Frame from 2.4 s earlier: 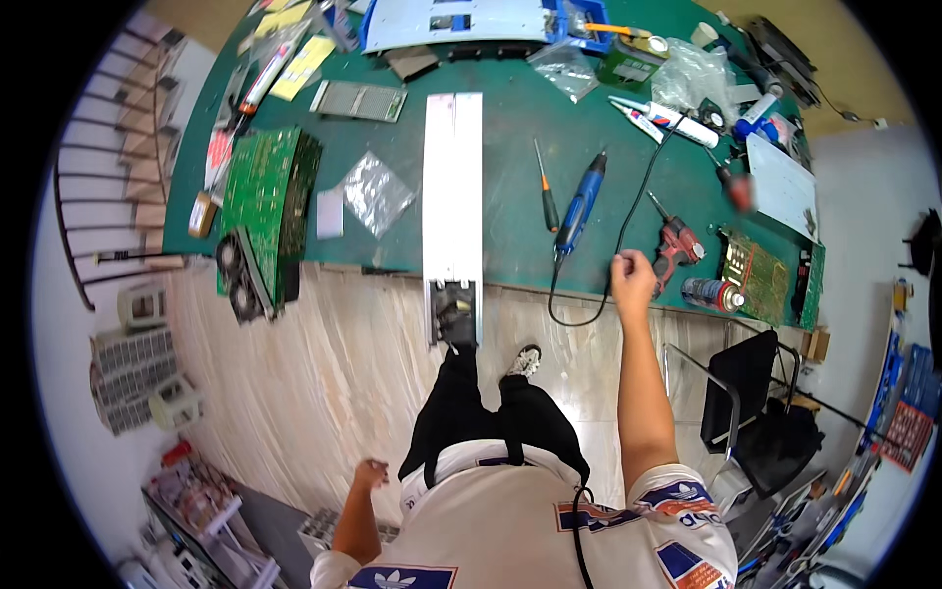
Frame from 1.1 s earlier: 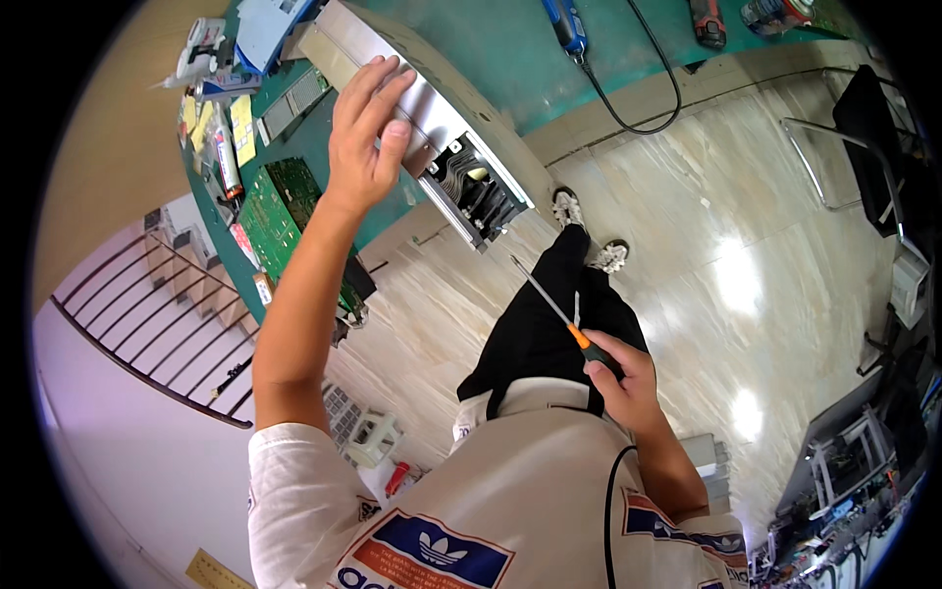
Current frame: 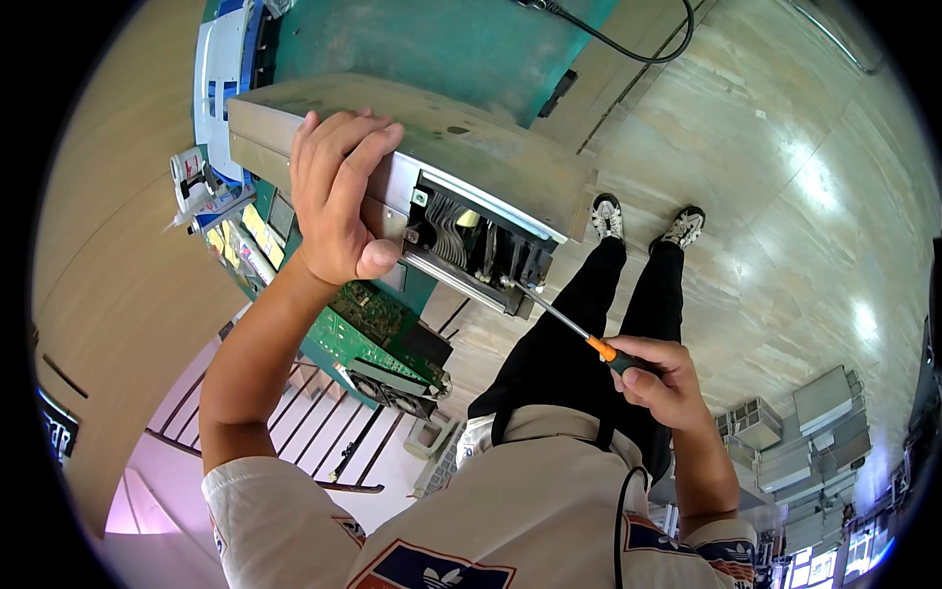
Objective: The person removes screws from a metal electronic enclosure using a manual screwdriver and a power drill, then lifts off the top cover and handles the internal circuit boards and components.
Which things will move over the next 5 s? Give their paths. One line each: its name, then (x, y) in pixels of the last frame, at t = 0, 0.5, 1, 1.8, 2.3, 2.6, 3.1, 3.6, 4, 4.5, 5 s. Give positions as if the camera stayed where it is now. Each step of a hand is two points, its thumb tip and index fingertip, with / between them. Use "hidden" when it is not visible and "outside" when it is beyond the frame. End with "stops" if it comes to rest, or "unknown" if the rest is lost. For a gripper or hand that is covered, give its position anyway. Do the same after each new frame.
orange and black screwdriver: (592, 340) (587, 342) (611, 329) (609, 328) (608, 330) (608, 328) (620, 329) (622, 334) (618, 326) (626, 315) (616, 332)
long silver metal enclosure: (405, 184) (406, 185) (411, 180) (411, 183) (413, 184) (412, 181) (432, 177) (438, 184) (433, 180) stops
left hand: (399, 250)/(390, 128) (401, 248)/(388, 129) (418, 257)/(397, 130) (439, 213)/(423, 143) (463, 278)/(420, 145) (462, 275)/(424, 146) (466, 283)/(441, 149) (462, 260)/(442, 150) (459, 264)/(442, 148) (459, 274)/(441, 143) (462, 275)/(436, 145)
right hand: (624, 375)/(605, 340) (628, 374)/(598, 349) (647, 365)/(626, 332) (629, 362)/(620, 323) (626, 364)/(623, 325) (623, 366)/(619, 330) (629, 360)/(658, 374) (615, 361)/(638, 366) (620, 346)/(647, 351) (629, 337)/(657, 329) (661, 334)/(626, 354)

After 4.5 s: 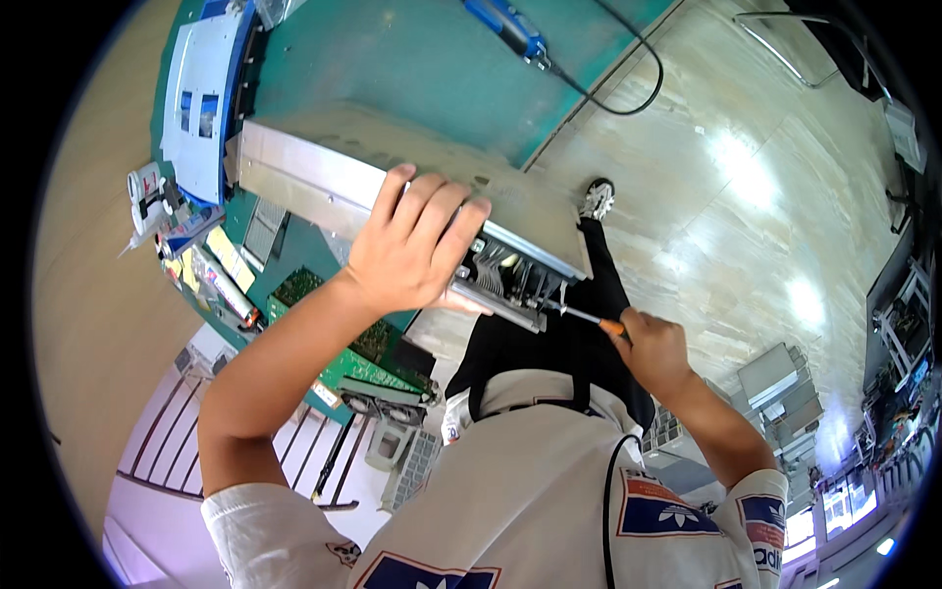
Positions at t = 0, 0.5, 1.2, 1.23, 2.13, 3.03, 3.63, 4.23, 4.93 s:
orange and black screwdriver: (598, 321) (594, 335) (599, 341) (602, 340) (622, 327) (610, 316) (606, 330) stops
long silver metal enclosure: (417, 206) (423, 211) (416, 218) (411, 220) (468, 258) stops
left hand: (491, 303)/(478, 200) (493, 303)/(476, 202) (490, 299)/(475, 201) (492, 301)/(475, 201) (615, 350)/(608, 337) (618, 336)/(616, 313) (597, 332)/(608, 329) (595, 330)/(605, 323) (585, 326)/(593, 322)
right hand: (600, 338)/(622, 329) (629, 334)/(601, 351) (631, 321)/(611, 368) (630, 324)/(614, 367) (620, 343)/(639, 335) (657, 332)/(636, 349) (647, 340)/(627, 359) (638, 350)/(630, 328) (650, 336)/(625, 346)

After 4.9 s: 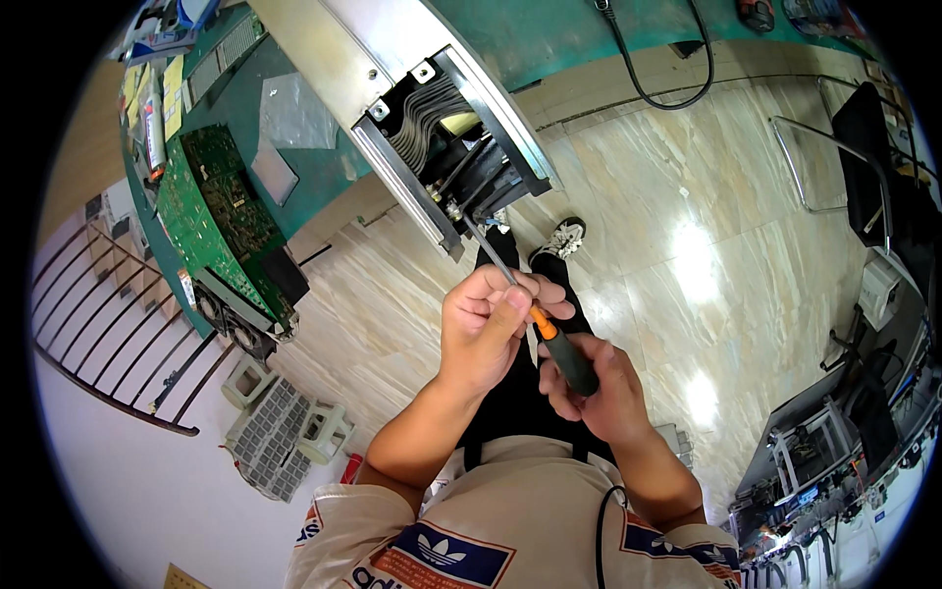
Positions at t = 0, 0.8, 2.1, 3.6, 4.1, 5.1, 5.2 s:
orange and black screwdriver: (531, 306) (526, 304) (517, 369) hidden hidden hidden hidden
red and black cordless drill: (755, 13) (755, 13) (755, 13) (636, 382) (553, 346) (552, 338) (551, 336)
left hand: (515, 294)/(526, 296) (508, 285)/(514, 299) (528, 369)/(533, 366) (340, 56)/(346, 55) (263, 74)/(247, 39) (336, 189)/(331, 162) (340, 189)/(335, 163)
right hand: (591, 346)/(550, 348) (560, 355)/(546, 335) (731, 135)/(750, 123) (593, 390)/(617, 335) (499, 358)/(502, 314) (501, 348)/(503, 320) (500, 348)/(497, 310)

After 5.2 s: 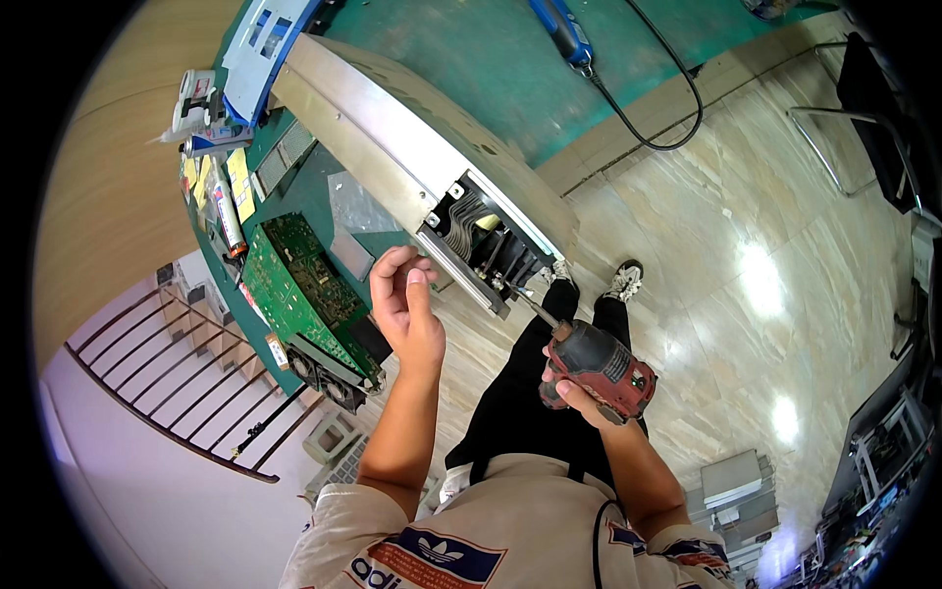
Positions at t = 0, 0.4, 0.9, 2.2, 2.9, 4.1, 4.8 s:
red and black cordless drill: (599, 371) (592, 367) (600, 372) (629, 448) (535, 505) (407, 405) (654, 484)
small clear plastic bag: (358, 203) (358, 203) (358, 203) (358, 203) (349, 199) (358, 244) (312, 195)
left hand: (412, 270)/(406, 249) (425, 272)/(419, 250) (432, 279)/(432, 264) (449, 287)/(451, 283) (380, 217)/(377, 213) (337, 292)/(328, 279) (388, 282)/(388, 255)
right hand: (556, 385)/(552, 354) (552, 384)/(550, 348) (561, 390)/(556, 358) (601, 463)/(603, 418) (534, 496)/(550, 422) (427, 409)/(431, 350) (632, 451)/(677, 377)

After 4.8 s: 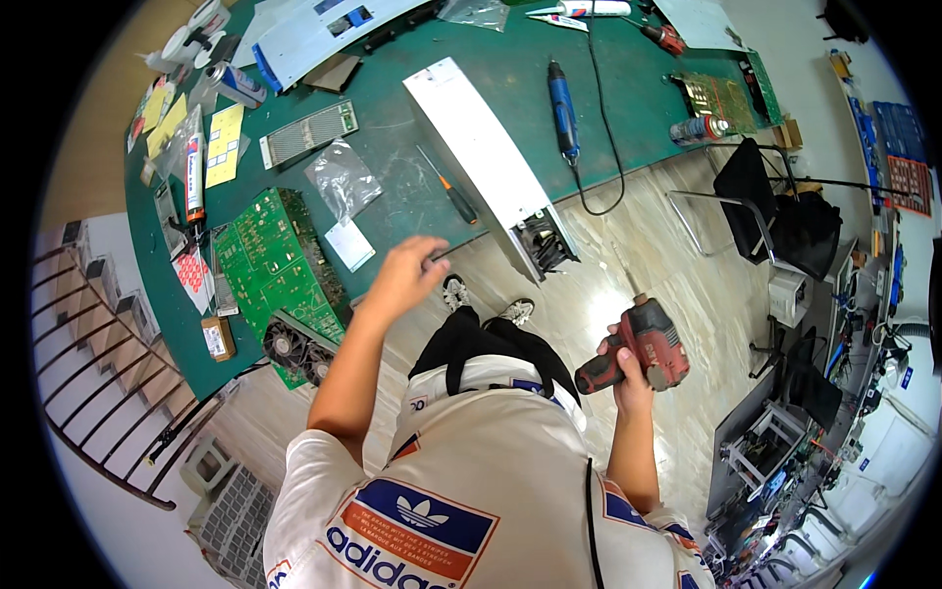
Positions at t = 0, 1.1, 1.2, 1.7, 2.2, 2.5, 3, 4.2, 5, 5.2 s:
orange and black screwdriver: (446, 184) (436, 184) (436, 182) (416, 299) (542, 309) (589, 322) (564, 311) (581, 293) (577, 301) (577, 302)
red and black cordless drill: (645, 346) (653, 256) (652, 225) (637, 112) (639, 122) (639, 122) hidden hidden hidden hidden
long silver metal enclosure: (486, 159) (486, 159) (486, 159) (486, 159) (486, 159) (486, 159) (501, 188) (522, 209) stops
left hand: (442, 261)/(442, 243) (454, 192)/(431, 191) (455, 192)/(433, 191) (437, 317)/(425, 305) (564, 330)/(553, 314) (586, 309)/(579, 294) (538, 168)/(522, 162) (516, 239)/(547, 179) (518, 254)/(560, 202) (516, 254)/(559, 203)
right hand: (619, 349)/(628, 318) (650, 253)/(639, 247) (652, 218)/(641, 215) (640, 102)/(639, 109) (635, 273)/(614, 249) (608, 357)/(600, 336) (582, 342)/(578, 328) (603, 317)/(575, 310) (597, 314)/(574, 310) (595, 318)/(578, 307)

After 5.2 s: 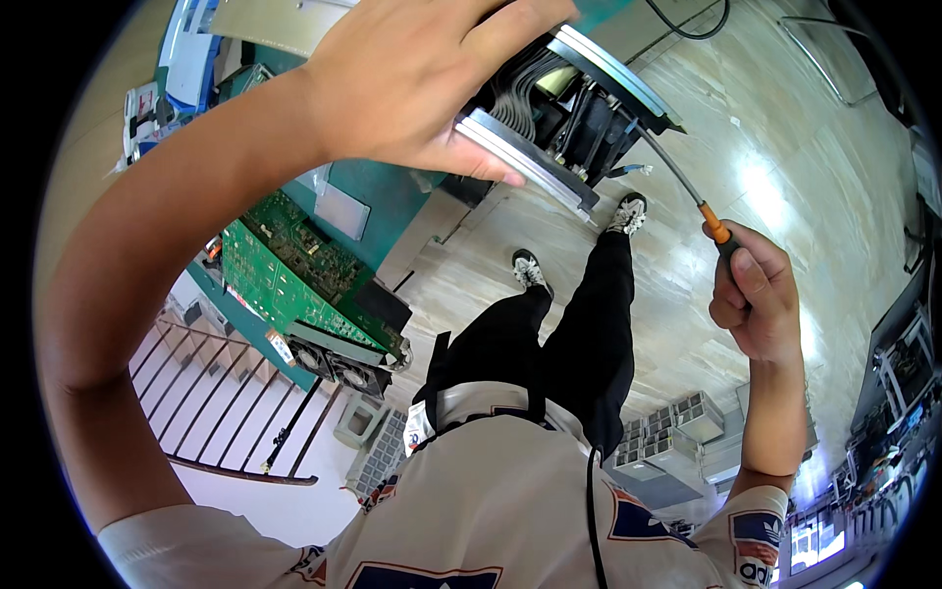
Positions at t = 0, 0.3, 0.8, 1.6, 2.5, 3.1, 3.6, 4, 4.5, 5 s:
orange and black screwdriver: (705, 209) (704, 208) (705, 199) (723, 192) (718, 192) (721, 189) (722, 185) (732, 215) (797, 231) outside
long silver metal enclosure: (508, 74) (507, 73) (513, 79) (521, 79) (515, 79) (514, 79) (512, 77) (467, 61) (390, 23) (390, 23)
left hand: (518, 160)/(561, 6) (521, 161)/(559, 3) (517, 165)/(561, 0) (521, 169)/outside (521, 160)/outside (521, 167)/outside (525, 166)/outside (520, 175)/outside (504, 204)/(391, 65) (530, 284)/(510, 261)
right hand: (741, 253)/(708, 225) (727, 258)/(709, 224) (710, 247)/(720, 209) (751, 244)/(730, 206) (729, 245)/(727, 203) (761, 234)/(716, 207) (767, 222)/(714, 209) (760, 271)/(737, 225) (816, 279)/(797, 253) (613, 4)/outside

